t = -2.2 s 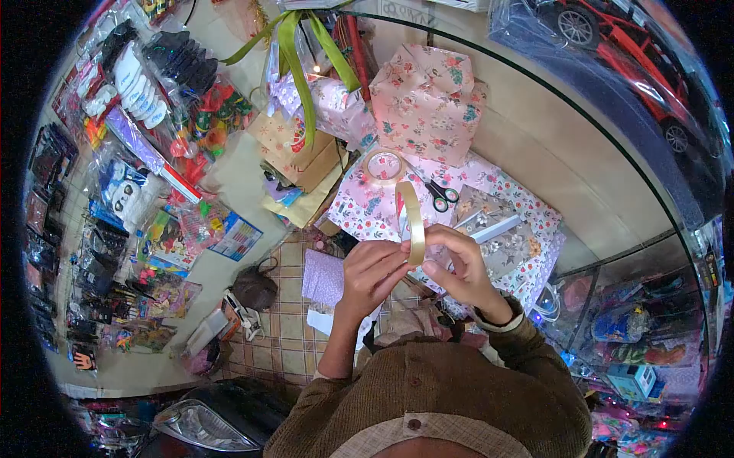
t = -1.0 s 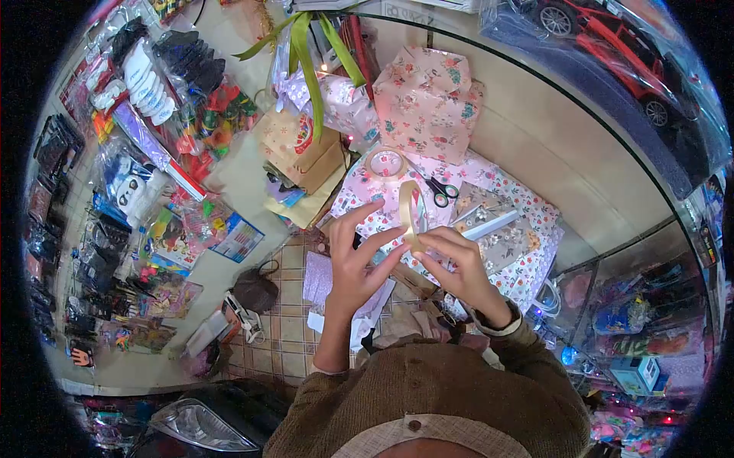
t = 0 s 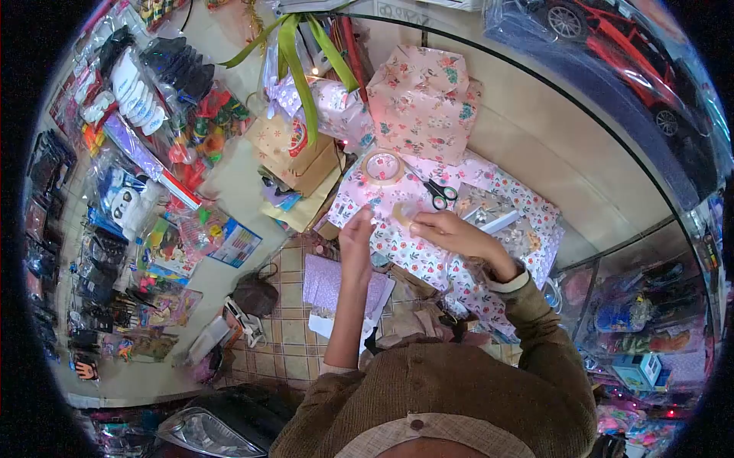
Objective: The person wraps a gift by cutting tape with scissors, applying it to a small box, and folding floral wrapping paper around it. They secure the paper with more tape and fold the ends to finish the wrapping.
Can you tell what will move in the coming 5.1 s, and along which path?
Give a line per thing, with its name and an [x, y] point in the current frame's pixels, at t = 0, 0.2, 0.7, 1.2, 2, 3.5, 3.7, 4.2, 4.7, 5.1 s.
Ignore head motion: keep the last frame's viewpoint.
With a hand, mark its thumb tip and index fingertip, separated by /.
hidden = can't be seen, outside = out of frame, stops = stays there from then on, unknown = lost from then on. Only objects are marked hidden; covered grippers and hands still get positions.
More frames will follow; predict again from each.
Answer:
yellowish tape roll: [407, 214] [410, 213] [406, 195] stops
black-handled scissors: [432, 188] [432, 188] [432, 188] [433, 184] [407, 269] [424, 185] [425, 184] stops
grey floral paper gift package: [495, 224] [495, 224] [495, 224] [495, 224] [495, 224] [495, 224] [495, 224] [495, 224] [499, 231] [506, 236]
left hand: [371, 218]/[374, 213] [359, 213]/[363, 207] [356, 228]/[357, 221] [357, 239]/[358, 231] [354, 248]/[360, 237] [363, 247]/[363, 235] [381, 251]/[380, 238] [416, 252]/[412, 237] [477, 285]/[467, 265] [480, 282]/[468, 258]
right hand: [416, 228]/[418, 225] [422, 220]/[422, 220] [418, 211]/[414, 200] [442, 203]/[449, 188] [415, 275]/[412, 288] [437, 204]/[443, 180] [439, 193]/[442, 172] [448, 237]/[444, 233] [483, 257]/[487, 212] [486, 276]/[495, 229]

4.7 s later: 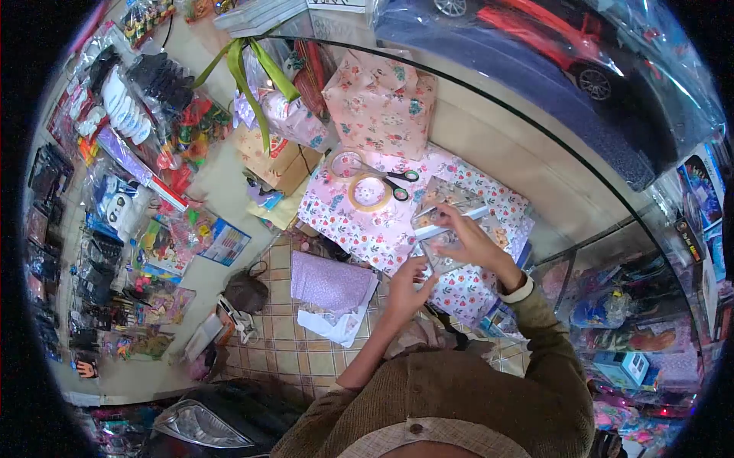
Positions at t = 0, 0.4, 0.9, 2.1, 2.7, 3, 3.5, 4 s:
grey floral paper gift package: [454, 223] [462, 228] [475, 233] [486, 244] stops
left hand: [434, 277]/[423, 257] [438, 274]/[424, 250] [440, 283]/[434, 260] [422, 271]/[429, 272] [436, 277]/[435, 279] stops
right hand: [436, 249]/[437, 204] [441, 267]/[445, 221] [459, 272]/[462, 255] [465, 275]/[463, 277] [464, 275]/[463, 278] [460, 269]/[465, 271] stops

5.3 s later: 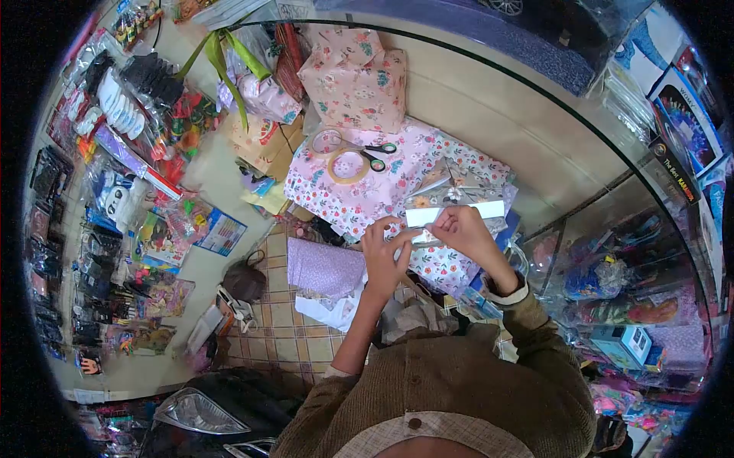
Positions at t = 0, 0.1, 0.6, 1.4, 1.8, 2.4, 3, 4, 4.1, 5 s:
grey floral paper gift package: [455, 206] [456, 206] [457, 201] [457, 215] stops
left hand: [408, 244]/[415, 233] [409, 243]/[416, 232] [404, 246]/[417, 228] [386, 245]/[390, 235] [404, 238]/[400, 231] [415, 245]/[407, 233] [410, 252]/[404, 229] [394, 236]/[389, 220] [394, 236]/[389, 221] [401, 243]/[399, 228]
right hand: [429, 228]/[439, 230] [429, 231]/[438, 231] [438, 230]/[452, 229] [436, 231]/[443, 233] [431, 233]/[434, 229] [430, 235]/[430, 229] [419, 249]/[422, 225] [420, 247]/[420, 228] [420, 245]/[419, 229] [421, 243]/[429, 233]

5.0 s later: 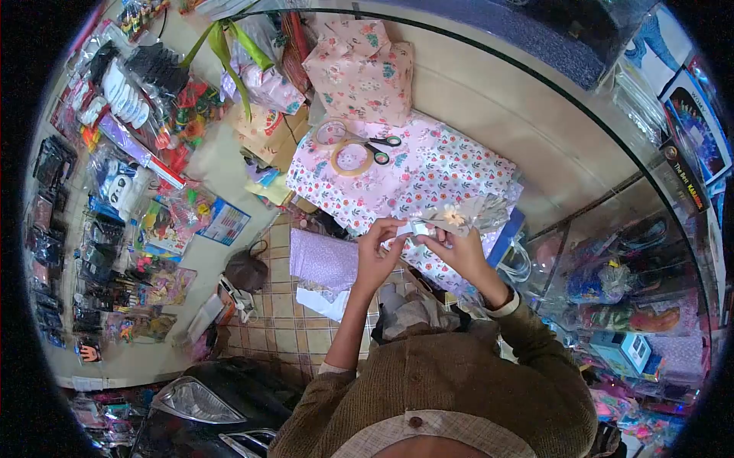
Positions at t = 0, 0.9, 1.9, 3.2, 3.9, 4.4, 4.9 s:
grey floral paper gift package: [461, 216] [463, 215] [462, 218] [463, 218] [462, 217] [469, 182] [453, 181]
white paper ribbon strip: [413, 230] [422, 238] [414, 255] [418, 243] [420, 259] [429, 244] [412, 235]
left hand: [402, 237]/[401, 223] [425, 245]/[422, 223] [412, 238]/[411, 225] [413, 230]/[409, 234] [421, 249]/[410, 218] [429, 232]/[419, 200] [425, 225]/[409, 200]
right hand: [423, 238]/[430, 228] [426, 248]/[425, 222] [428, 240]/[429, 227] [425, 236]/[427, 225] [430, 240]/[431, 224] [439, 215]/[441, 204] [443, 216]/[442, 201]

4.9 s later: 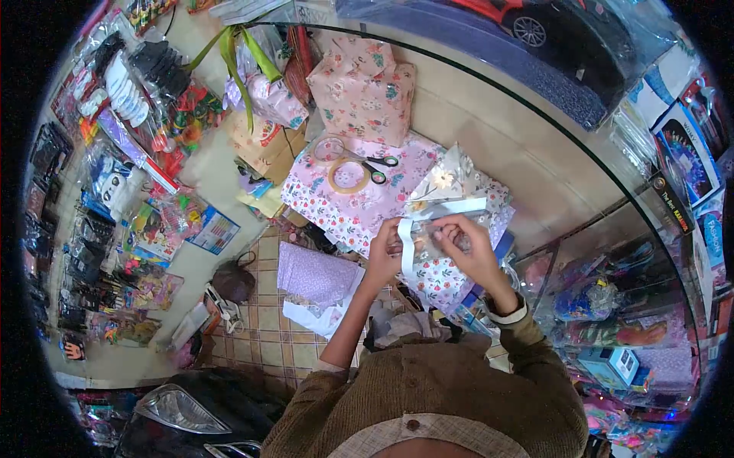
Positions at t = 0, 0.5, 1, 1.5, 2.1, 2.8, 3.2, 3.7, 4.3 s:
grey floral paper gift package: [450, 204] [440, 229] [434, 235] stops
white paper ribbon strip: [407, 254] [391, 265] [379, 260] [370, 269] [372, 264] [376, 261] [378, 255] [368, 181] [405, 160]
left hand: [421, 246]/[405, 221] [411, 254]/[394, 225] [391, 244]/[383, 223] [376, 235]/[372, 225] [382, 228]/[384, 223] [389, 232]/[387, 218] [375, 241]/[376, 223] [374, 207]/[374, 196] [391, 194]/[396, 188]
right hand: [440, 238]/[439, 223] [446, 204]/[435, 184] [442, 232]/[443, 223] [444, 258]/[433, 242] [450, 263]/[431, 245] [446, 271]/[441, 244] [445, 263]/[441, 243] [433, 241]/[428, 221] [422, 243]/[421, 236]

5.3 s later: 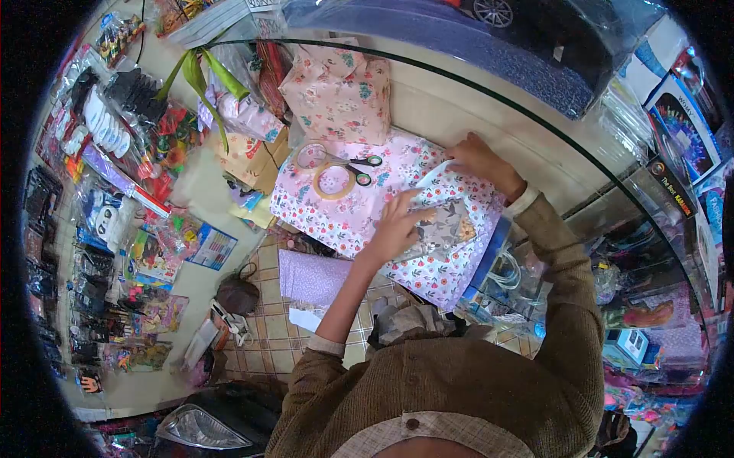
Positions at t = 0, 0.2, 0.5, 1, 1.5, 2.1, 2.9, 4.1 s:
grey floral paper gift package: [434, 229] [436, 227] [438, 229] [439, 230] [439, 230] [440, 229] [437, 216] [409, 206]
white paper ribbon strip: [430, 175] [428, 183] [435, 183] [441, 183] [446, 185] [449, 192] [450, 167] [449, 179]
left hand: [413, 231]/[427, 207] [428, 236]/[434, 220] [443, 237]/[435, 211] [446, 236]/[427, 198] [447, 238]/[436, 207] [447, 267]/[452, 224] [426, 200]/[417, 173] [445, 232]/[440, 205]
right hand: [451, 170]/[449, 160] [460, 168]/[459, 159] [472, 164]/[473, 159] [470, 172]/[477, 173] [471, 193]/[473, 181] [476, 197]/[476, 189] [479, 180]/[471, 160] [470, 188]/[460, 173]

